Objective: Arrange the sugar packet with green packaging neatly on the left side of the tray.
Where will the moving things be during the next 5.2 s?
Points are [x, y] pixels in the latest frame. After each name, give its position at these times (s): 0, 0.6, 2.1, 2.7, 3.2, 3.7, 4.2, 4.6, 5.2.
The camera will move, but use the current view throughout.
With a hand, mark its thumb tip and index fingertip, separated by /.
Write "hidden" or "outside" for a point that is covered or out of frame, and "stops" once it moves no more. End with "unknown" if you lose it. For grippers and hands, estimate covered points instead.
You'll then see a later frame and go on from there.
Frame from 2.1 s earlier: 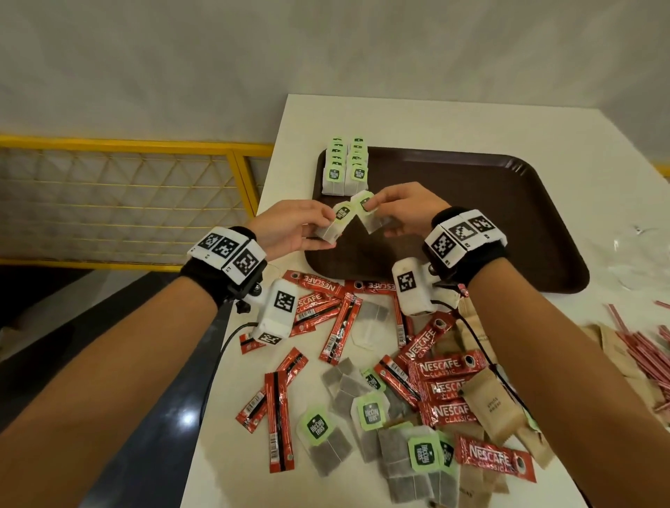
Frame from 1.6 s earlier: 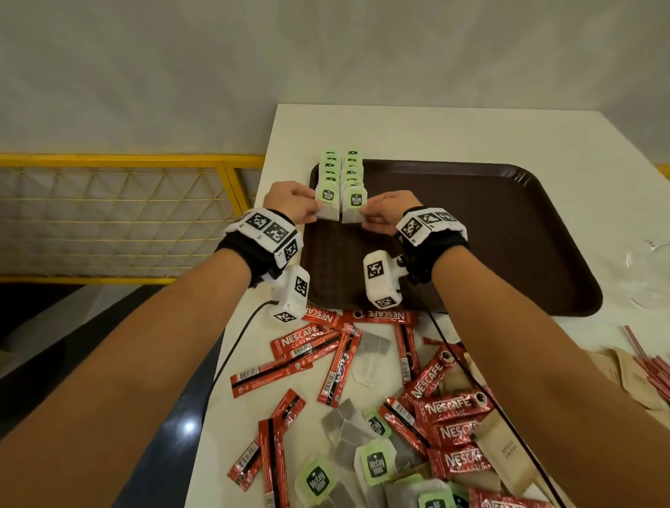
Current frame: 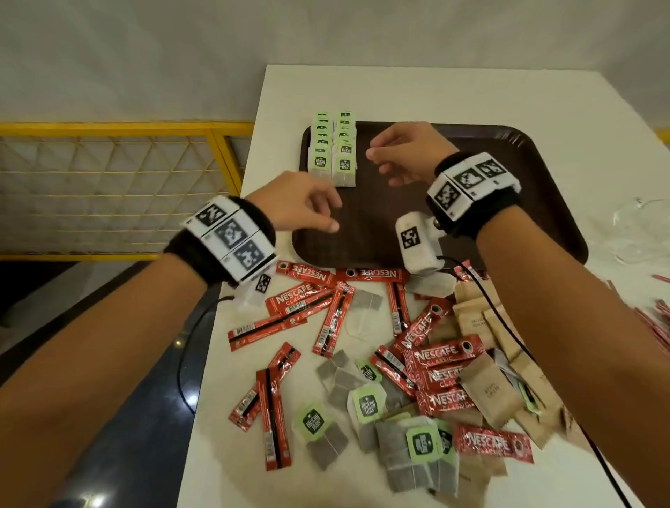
green-tagged tea bag: [365, 375] [365, 375] [316, 259] [305, 279] [305, 238] [316, 170] [319, 174] stops
green-tagged tea bag: [362, 313] [362, 313] [363, 268] [344, 250] [338, 225] [349, 179] [343, 173] stops
left hand: [340, 225]/[340, 207] [331, 403]/[357, 350] [321, 242]/[329, 238] [324, 240]/[321, 257] [318, 211]/[325, 210] [312, 161]/[318, 148] [315, 164]/[315, 153] [315, 164]/[314, 153] [324, 193]/[325, 178]
right hand: [365, 151]/[369, 148] [365, 318]/[359, 299] [364, 286]/[356, 272] [336, 278]/[339, 257] [338, 227]/[338, 222] [356, 180]/[355, 175] [348, 179]/[351, 175] [353, 181]/[352, 178] [338, 192]/[349, 181]

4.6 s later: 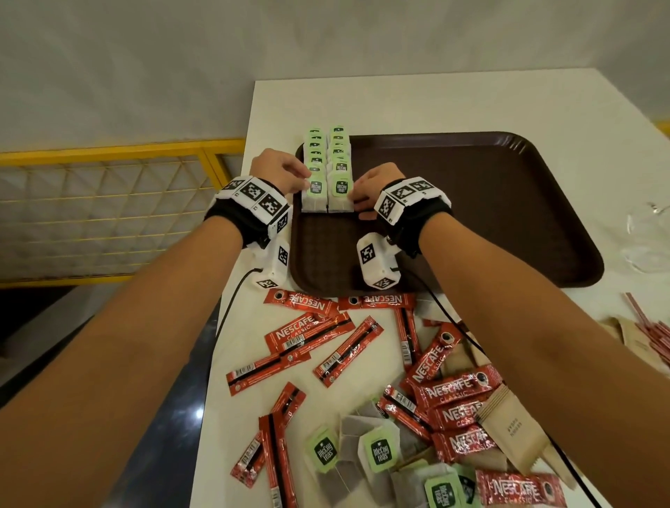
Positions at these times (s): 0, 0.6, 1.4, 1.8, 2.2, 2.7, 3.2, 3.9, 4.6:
green-tagged tea bag: [356, 435] [356, 435] [356, 435] [356, 435] [356, 435] [356, 405] [360, 384] [329, 275] [322, 218]
green-tagged tea bag: hidden hidden hidden [446, 320] [429, 322] [435, 314] [425, 311] [386, 295] [358, 225]
left hand: [310, 184]/[308, 172] [321, 215]/[321, 198] [347, 227]/[346, 208] [383, 394]/[390, 354] [369, 434]/[377, 389] [357, 380]/[380, 376] [357, 382]/[372, 376] [356, 267]/[325, 265] [311, 203]/[311, 199]
right hand: [350, 200]/[350, 196] [336, 212]/[346, 199] [360, 203]/[366, 193] [449, 309]/[450, 296] [448, 327]/[434, 311] [436, 288]/[428, 293] [427, 296]/[417, 286] [388, 273]/[382, 257] [360, 212]/[354, 206]

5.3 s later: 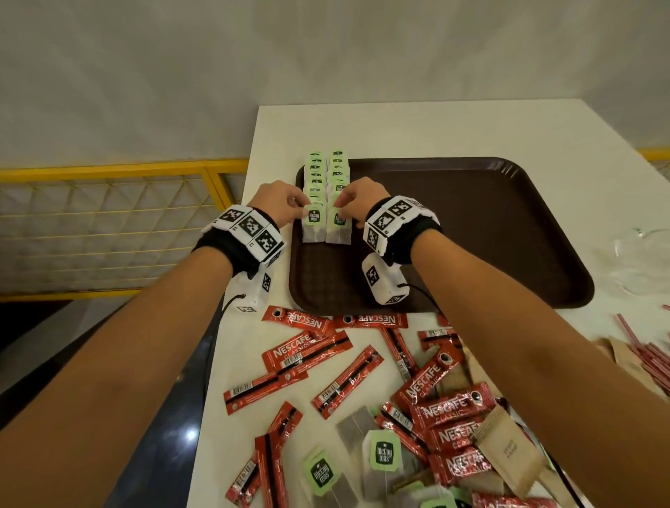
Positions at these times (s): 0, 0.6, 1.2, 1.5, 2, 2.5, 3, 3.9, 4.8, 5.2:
green-tagged tea bag: [314, 223] [316, 223] [316, 221] [316, 222] [315, 227] [315, 239] [315, 239] [315, 239] hidden hidden
green-tagged tea bag: [328, 483] [328, 483] [328, 483] [328, 483] [328, 483] [328, 483] [334, 451] [293, 308] [316, 234] [314, 231]
green-tagged tea bag: [382, 464] [382, 464] [382, 464] [382, 464] [382, 464] [382, 464] [383, 445] [358, 334] [344, 231] [340, 229]
left hand: [307, 209]/[307, 202] [318, 234]/[316, 222] [311, 238]/[319, 231] [314, 234]/[316, 220] [319, 242]/[317, 219] [334, 471]/[333, 434] [330, 467]/[333, 418] [282, 300]/[292, 288] [312, 219]/[313, 211] [311, 213]/[309, 205]
right hand: [342, 212]/[337, 206] [341, 229]/[342, 217] [345, 226]/[339, 219] [348, 226]/[345, 219] [343, 227]/[352, 204] [340, 400]/[339, 379] [365, 438]/[343, 397] [366, 326]/[359, 320] [353, 224]/[348, 217] [342, 220]/[346, 213]

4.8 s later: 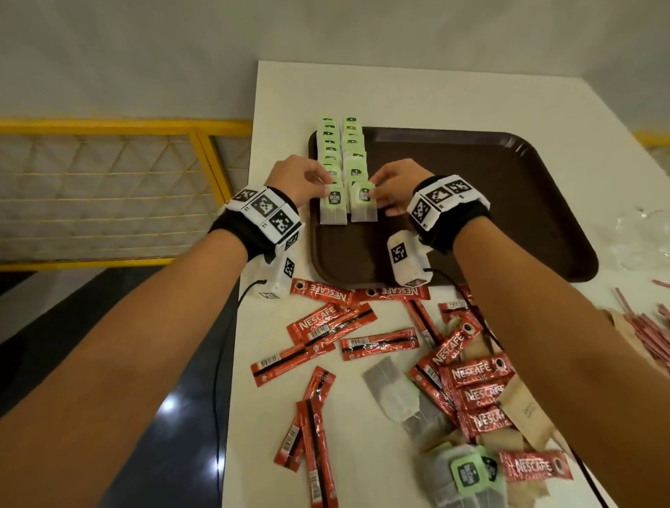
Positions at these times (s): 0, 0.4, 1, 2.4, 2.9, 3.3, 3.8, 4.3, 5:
green-tagged tea bag: [390, 389] [390, 389] [390, 389] [403, 383] [410, 378] [429, 361] [437, 336] [374, 245] [331, 209]
green-tagged tea bag: hidden hidden hidden hidden hidden hidden [496, 308] [422, 232] [360, 208]
red Nescafe stick: [453, 341] [453, 341] [453, 341] [440, 339] [462, 326] [485, 338] [472, 337] [441, 335] [441, 335]
left hand: [331, 188]/[330, 180] [330, 183]/[326, 174] [333, 224]/[337, 205] [408, 386]/[413, 363] [411, 376]/[419, 358] [428, 353]/[446, 357] [448, 343]/[426, 321] [355, 240]/[362, 220] [326, 200]/[332, 186]
right hand: [372, 195]/[367, 188] [360, 191]/[364, 184] [350, 219]/[364, 204] [462, 337]/[462, 323] [482, 328]/[474, 309] [497, 339]/[478, 315] [495, 322]/[478, 304] [424, 224]/[423, 213] [364, 205]/[366, 195]

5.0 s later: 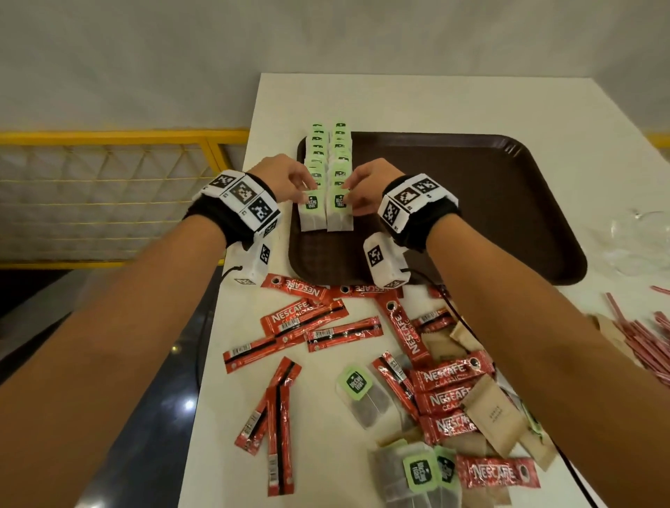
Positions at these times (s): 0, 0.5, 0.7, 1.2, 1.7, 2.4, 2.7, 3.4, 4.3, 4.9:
green-tagged tea bag: [363, 394] [363, 394] [363, 394] [363, 394] [371, 396] [356, 336] [334, 324] [323, 282] [314, 217] [313, 217]
green-tagged tea bag: [408, 470] [408, 470] [408, 470] [408, 470] [408, 470] [408, 470] [405, 474] [396, 331] [342, 220] [339, 218]
red Nescafe stick: [397, 383] [397, 383] [397, 383] [397, 383] [397, 383] [393, 364] [392, 368] [391, 379] stops
left hand: [308, 200]/[315, 188] [314, 197]/[316, 185] [324, 183]/[324, 177] [364, 370]/[367, 342] [370, 414]/[374, 379] [364, 343]/[365, 319] [344, 330]/[350, 312] [323, 283]/[312, 259] [311, 206]/[323, 191] [316, 208]/[318, 190]
right hand: [344, 206]/[344, 196] [344, 203]/[348, 192] [353, 198]/[355, 185] [392, 297]/[382, 289] [402, 374]/[390, 356] [393, 376]/[374, 329] [397, 486]/[379, 417] [405, 335]/[388, 334] [344, 215]/[343, 207] [339, 212]/[347, 201]

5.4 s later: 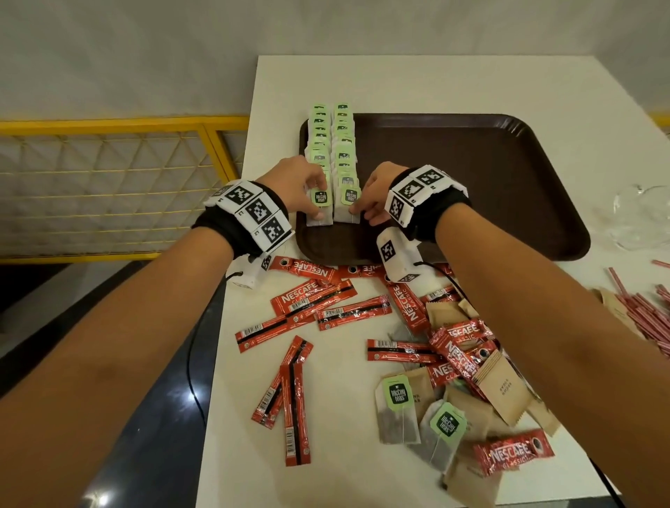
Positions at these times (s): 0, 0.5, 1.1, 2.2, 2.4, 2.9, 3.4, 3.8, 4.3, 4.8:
green-tagged tea bag: hidden hidden hidden [514, 275] [523, 276] [537, 258] [501, 243] [479, 248] [458, 262] [434, 229]
green-tagged tea bag: hidden hidden hidden [528, 373] [528, 373] [523, 366] [480, 295] [434, 294] [430, 279] [403, 246]
red Nescafe stick: [456, 357] [456, 357] [456, 357] [450, 349] [437, 341] stops
brown paper sugar packet: hidden hidden hidden [491, 305] [507, 314] [467, 276] hidden hidden hidden hidden
left hand: [324, 213]/[323, 186] [320, 221]/[319, 199] [388, 246]/[380, 235] [506, 338]/[517, 287] [497, 335]/[500, 301] [519, 362]/[530, 330] [462, 273]/[475, 271] [463, 268]/[443, 270] [447, 254]/[448, 255] [423, 217]/[426, 224]
right hand: [347, 215]/[357, 208] [346, 213]/[354, 205] [401, 209]/[397, 197] [505, 280]/[528, 279] [517, 284]/[531, 278] [529, 262]/[548, 259] [490, 244]/[502, 243] [470, 243]/[466, 240] [456, 281]/[446, 260] [454, 251]/[436, 215]

